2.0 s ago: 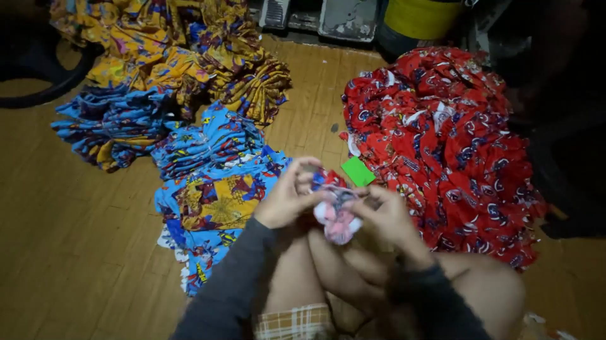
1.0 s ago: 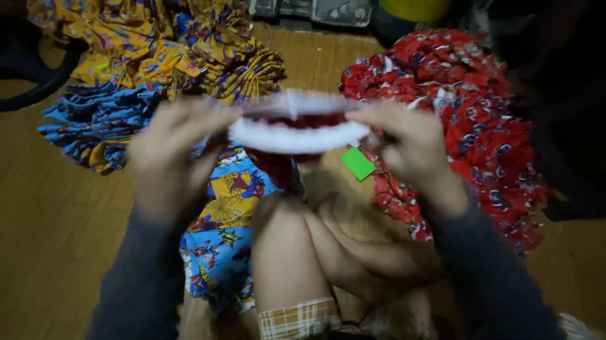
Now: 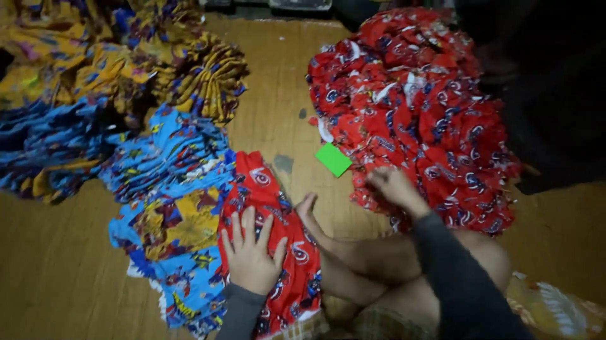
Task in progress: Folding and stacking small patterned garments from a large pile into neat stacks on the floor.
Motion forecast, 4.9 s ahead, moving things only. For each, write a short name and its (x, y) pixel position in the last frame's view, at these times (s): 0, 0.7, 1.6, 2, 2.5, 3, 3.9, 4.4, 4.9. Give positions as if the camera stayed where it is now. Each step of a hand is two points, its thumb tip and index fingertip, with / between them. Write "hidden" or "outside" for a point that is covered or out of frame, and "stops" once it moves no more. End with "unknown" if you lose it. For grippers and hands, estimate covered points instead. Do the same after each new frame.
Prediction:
red patterned pants: (276, 244) (270, 250) (274, 265) (276, 268) (278, 267) (276, 268) (276, 259) (269, 261) (281, 261)
small metal scissors: hidden hidden (329, 204) (335, 196) (327, 210) (326, 217) (354, 198) (340, 198) (323, 203)
left hand: (284, 240)/(269, 217) (256, 185)/(251, 185) (304, 195)/(294, 180) (313, 217)/(308, 206) (316, 220)/(319, 185) (317, 232)/(327, 196) (290, 160)/(290, 155) (247, 166)/(246, 164) (284, 192)/(273, 191)
right hand: (372, 178)/(371, 181) (378, 191)/(382, 193) (326, 208)/(325, 202) (327, 194)/(328, 192) (326, 202)/(325, 206) (323, 210)/(322, 213) (348, 184)/(341, 190) (336, 192)/(330, 195) (313, 183)/(308, 187)

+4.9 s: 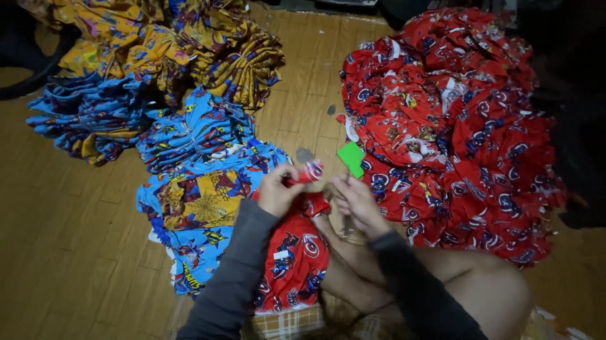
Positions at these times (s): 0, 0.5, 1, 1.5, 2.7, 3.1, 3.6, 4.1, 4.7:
red patterned pants: (295, 250) (301, 252) (302, 251) (302, 250) (301, 251) (291, 243) (297, 245) (292, 237) (287, 266)
red patterned pants: hidden hidden hidden hidden hidden hidden hidden (393, 188) (405, 206)
small metal scissors: (345, 200) (332, 183) (334, 186) (321, 189) (325, 188) (333, 160) (350, 193) (366, 224) (366, 224)
left hand: (307, 184)/(297, 181) (317, 182)/(316, 177) (307, 174)/(299, 167) (312, 179)/(295, 159) (316, 186)/(307, 167) (233, 150)/(229, 143) (296, 242)/(290, 222) (285, 225)/(272, 201) (379, 200)/(373, 180)
right hand: (337, 178)/(331, 182) (322, 180)/(321, 163) (322, 188)/(328, 180) (328, 190)/(325, 188) (336, 176)/(331, 186) (331, 149)/(326, 148) (354, 194)/(351, 188) (415, 169)/(421, 156) (456, 223)/(452, 206)

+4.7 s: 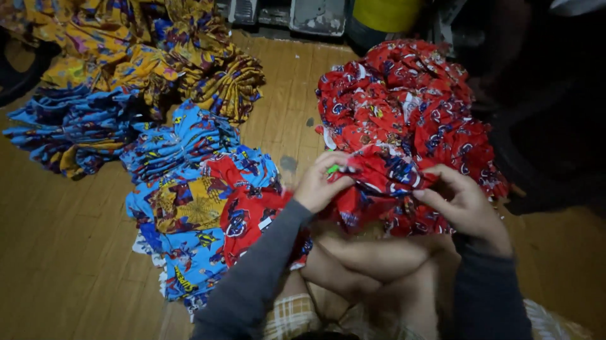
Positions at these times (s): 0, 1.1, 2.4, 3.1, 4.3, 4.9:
red patterned pants: (379, 184) (380, 202) (254, 179) (286, 239) stops
red patterned pants: hidden hidden hidden hidden (378, 205) (353, 216)
left hand: (357, 184)/(350, 167) (339, 204)/(340, 183) (215, 239)/(206, 242) (217, 258)/(210, 251) (287, 199)/(283, 187) (365, 193)/(358, 161)
right hand: (419, 197)/(415, 183) (424, 220)/(430, 211) (308, 220)/(302, 214) (356, 216)/(355, 203) (474, 168)/(469, 167) (374, 194)/(386, 171)

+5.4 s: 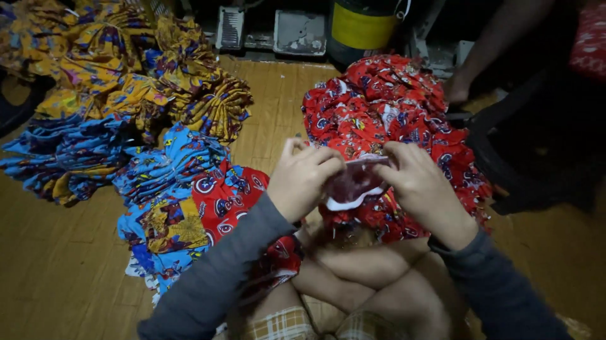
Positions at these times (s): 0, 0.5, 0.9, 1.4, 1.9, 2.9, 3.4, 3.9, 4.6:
red patterned pants: (356, 196) (370, 192) (372, 187) (379, 173) (391, 170) (287, 136) (232, 233) (245, 231) (236, 215)
left hand: (333, 174)/(339, 171) (314, 167)/(324, 169) (299, 137)/(297, 148) (316, 125)/(321, 123) (343, 134)/(335, 130) (239, 123)/(233, 112) (221, 309)/(219, 307) (211, 274)/(212, 254) (274, 262)/(264, 229)
right hand: (385, 165)/(376, 169) (421, 174)/(424, 154) (443, 158)/(450, 156) (447, 147)/(445, 134) (452, 146)/(449, 142) (351, 120)/(345, 108) (294, 273)/(290, 272) (345, 216)/(340, 213) (431, 152)/(423, 161)

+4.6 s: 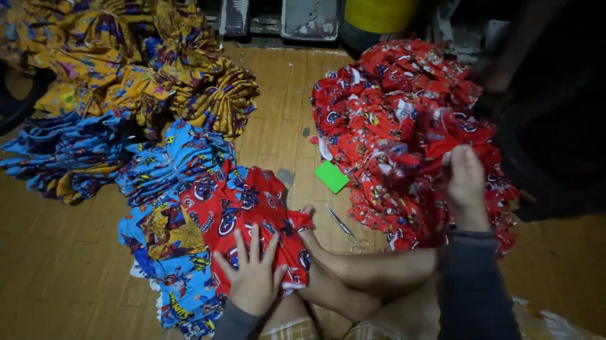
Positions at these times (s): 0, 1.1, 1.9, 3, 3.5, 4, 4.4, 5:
red patterned pants: (246, 219) (263, 277) (263, 277) (263, 277) (263, 277) (263, 277) (263, 277) hidden
red patterned pants: (437, 146) (333, 248) (388, 219) (400, 252) (387, 202) (338, 177) (251, 172) (244, 222)
left hand: (286, 266)/(275, 232) (315, 262)/(317, 248) (310, 193)/(304, 209) (373, 222)/(355, 212) (335, 183)/(341, 170) (285, 137)/(281, 126) (205, 262)/(203, 262) (290, 264)/(277, 238)
right hand: (458, 150)/(449, 161) (359, 250)/(344, 206) (483, 165)/(493, 193) (455, 246)/(456, 234) (470, 189)/(462, 165) (395, 134)/(397, 120) (330, 233)/(325, 235) (373, 218)/(371, 213)

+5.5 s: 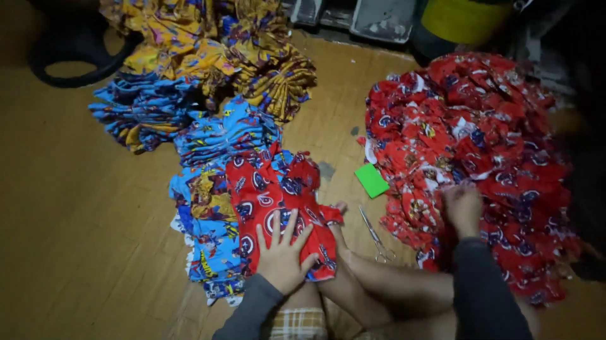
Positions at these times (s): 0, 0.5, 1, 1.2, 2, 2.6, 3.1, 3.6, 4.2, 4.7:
red patterned pants: (450, 194) (435, 199) (408, 210) (415, 213) (408, 211) (415, 224) (411, 216) (477, 110) (453, 238) (437, 207)
left hand: (319, 256)/(311, 224) (311, 252)/(303, 222) (381, 206)/(381, 195) (394, 211)/(393, 190) (376, 218)/(378, 188) (384, 202)/(384, 200) (359, 147)/(379, 156) (377, 174)/(393, 156) (426, 193)/(415, 193) (379, 157)/(396, 124)

